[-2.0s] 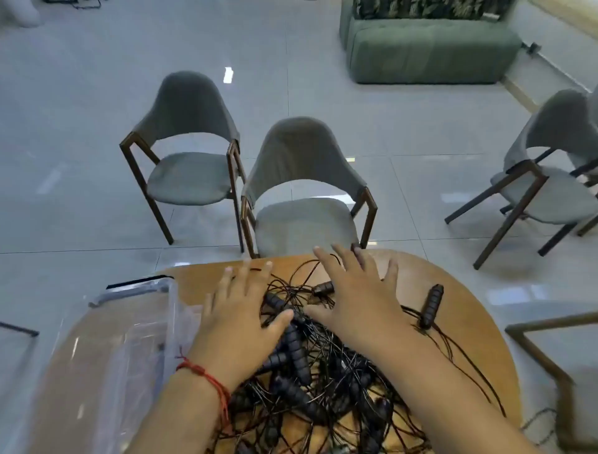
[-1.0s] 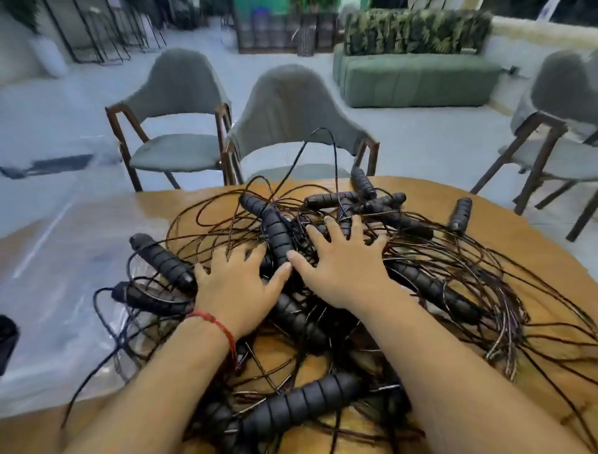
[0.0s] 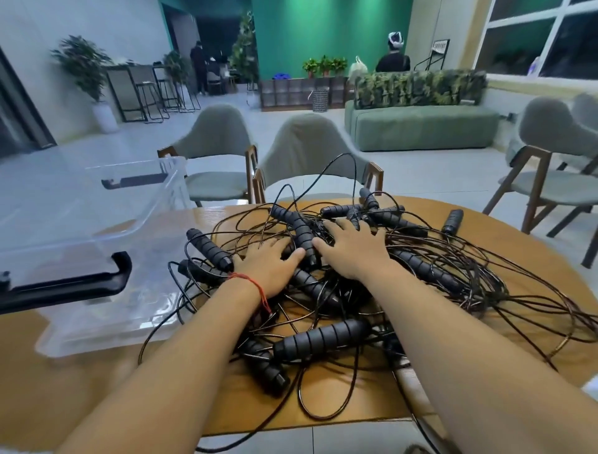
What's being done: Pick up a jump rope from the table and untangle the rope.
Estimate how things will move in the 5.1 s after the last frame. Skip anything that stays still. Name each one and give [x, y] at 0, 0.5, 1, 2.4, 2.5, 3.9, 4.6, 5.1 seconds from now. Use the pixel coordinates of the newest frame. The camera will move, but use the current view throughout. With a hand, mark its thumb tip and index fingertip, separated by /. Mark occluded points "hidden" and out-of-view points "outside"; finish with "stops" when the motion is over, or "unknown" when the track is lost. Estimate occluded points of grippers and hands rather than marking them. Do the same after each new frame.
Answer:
black jump rope with ribbed foam handles: [320, 340] [320, 340] [320, 340] [284, 252] [284, 253] [279, 249] [276, 247] [288, 263]
left hand: [303, 247]/[290, 237] [243, 280]/[250, 267] [247, 290]/[251, 281] [277, 288]/[263, 235] [273, 278]/[263, 235] [251, 277]/[254, 252] [264, 261]/[269, 246] [222, 265]/[220, 260]
right hand: [315, 237]/[325, 219] [310, 267]/[307, 255] [301, 264]/[300, 255] [286, 235]/[276, 267] [301, 229]/[287, 255] [282, 242]/[269, 246] [294, 218]/[278, 226] [368, 193]/[359, 206]

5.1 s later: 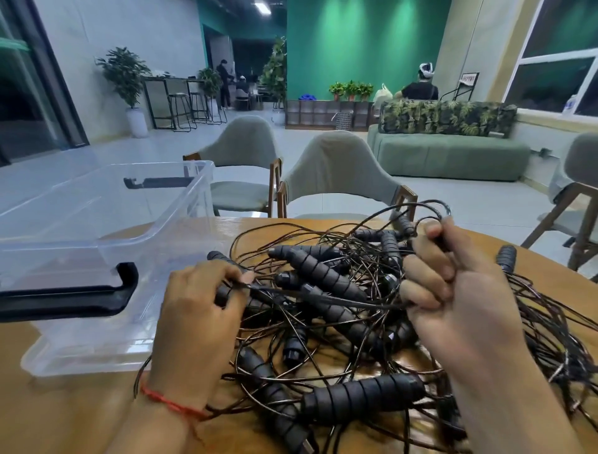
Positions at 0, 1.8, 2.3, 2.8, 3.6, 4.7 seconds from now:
black jump rope with ribbed foam handles: [332, 298] [306, 279] [300, 281] [336, 277] [313, 378] [317, 369]
left hand: [247, 289]/[246, 283] [242, 285]/[239, 272] [227, 263]/[212, 247] [225, 269]/[220, 264] [204, 246]/[213, 274] [193, 234]/[206, 255]
right hand: [441, 220]/[432, 236] [359, 256]/[371, 292] [420, 224]/[416, 252] [459, 222]/[452, 241] [381, 247]/[362, 266] [363, 149]/[343, 147]

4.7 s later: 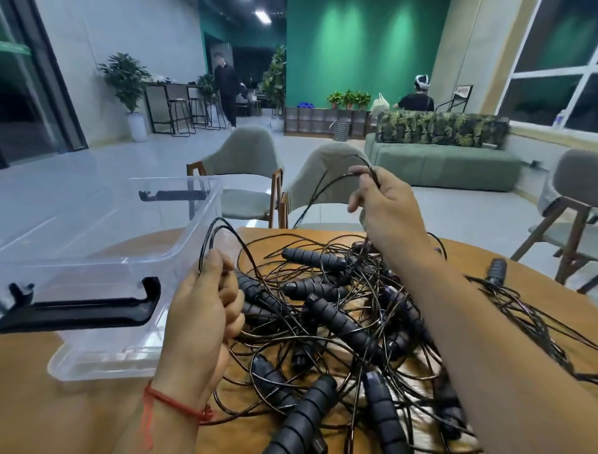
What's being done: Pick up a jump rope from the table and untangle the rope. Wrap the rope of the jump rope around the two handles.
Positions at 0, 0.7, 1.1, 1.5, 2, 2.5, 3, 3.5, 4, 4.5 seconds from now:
black jump rope with ribbed foam handles: [327, 374] [315, 388] [319, 398] [290, 398] [326, 341] [351, 380] [317, 344] [321, 329] stops
left hand: [216, 252]/[230, 271] [234, 260]/[231, 279] [233, 252]/[248, 249] [212, 240]/[216, 203] [257, 258]/[270, 247] [341, 319]/[354, 313] [291, 281]/[298, 272] [278, 275]/[292, 283] [303, 291]/[310, 280] [297, 293]/[306, 280]
right hand: [367, 175]/[350, 172] [328, 214]/[338, 215] [300, 296]/[289, 298] [259, 339]/[261, 351] [310, 289]/[291, 292] [351, 199]/[334, 199] [319, 299]/[310, 280] [364, 290]/[347, 290] [340, 311]/[330, 289] [329, 310]/[314, 298]

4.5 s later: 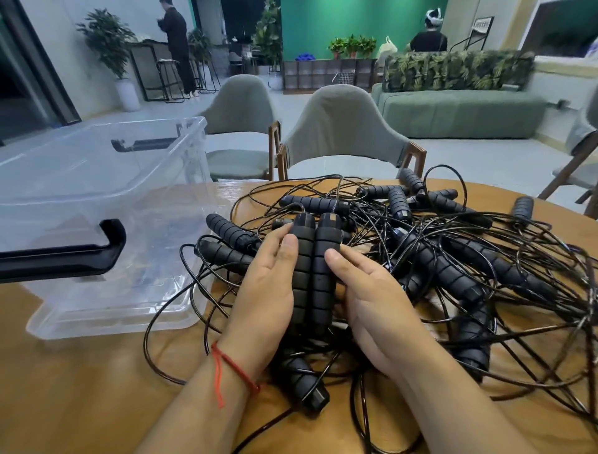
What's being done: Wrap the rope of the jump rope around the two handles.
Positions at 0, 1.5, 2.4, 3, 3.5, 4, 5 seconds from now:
black jump rope with ribbed foam handles: [313, 273] [316, 251] [295, 253] [295, 252] [208, 226] [230, 234] [223, 221]
left hand: [289, 234]/[301, 221] [313, 287]/[308, 214] [283, 298]/[276, 236] [296, 297]/[310, 259] [256, 268]/[256, 205] [268, 276]/[277, 219] [275, 265]/[279, 201]
right hand: [327, 251]/[310, 240] [321, 246]/[314, 235] [310, 243]/[316, 276] [369, 213]/[352, 253] [354, 230]/[359, 261] [298, 279]/[302, 276] [334, 173]/[320, 164]

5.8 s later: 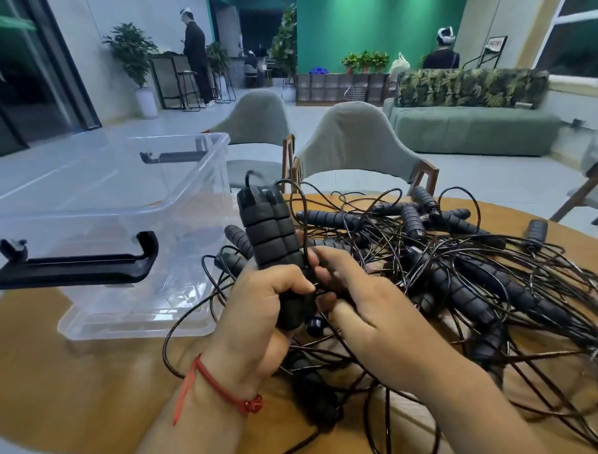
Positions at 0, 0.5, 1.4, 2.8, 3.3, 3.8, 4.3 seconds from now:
black jump rope with ribbed foam handles: [278, 253] [292, 252] [311, 269] [311, 269] [379, 322] [340, 274] [283, 264]
left hand: [314, 289]/[320, 253] [311, 302]/[315, 263] [323, 335]/[358, 286] [362, 303]/[316, 223] [364, 318]/[374, 312] [309, 279]/[347, 273] [268, 253]/[305, 270]
right hand: [326, 299]/[307, 257] [366, 253]/[348, 233] [377, 228]/[374, 266] [356, 261]/[365, 266] [370, 285]/[378, 277] [350, 261]/[340, 272] [314, 280]/[329, 295]

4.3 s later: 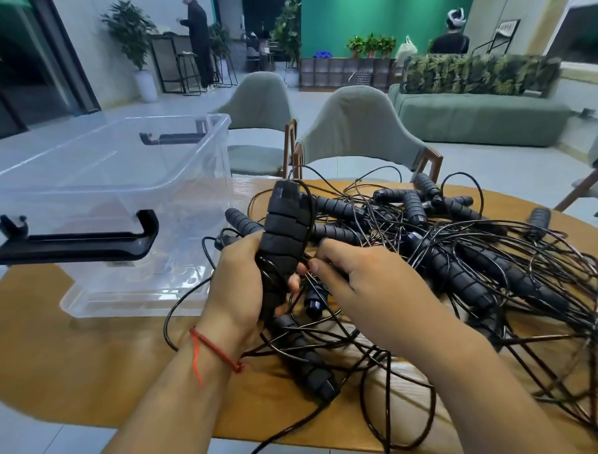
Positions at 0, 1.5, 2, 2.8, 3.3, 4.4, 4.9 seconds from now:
black jump rope with ribbed foam handles: [282, 245] [302, 231] [314, 229] [352, 234] [328, 213] [349, 242] [355, 212]
left hand: [267, 235]/[304, 252] [275, 227]/[291, 201] [310, 241]/[289, 199] [321, 225]/[354, 245] [328, 246]/[297, 217] [302, 216]/[356, 254] [313, 223]/[348, 232]
right hand: [312, 261]/[327, 277] [305, 258]/[299, 269] [316, 227]/[287, 258] [342, 227]/[333, 253] [338, 223]/[355, 278] [343, 235]/[338, 256] [364, 213]/[348, 252]

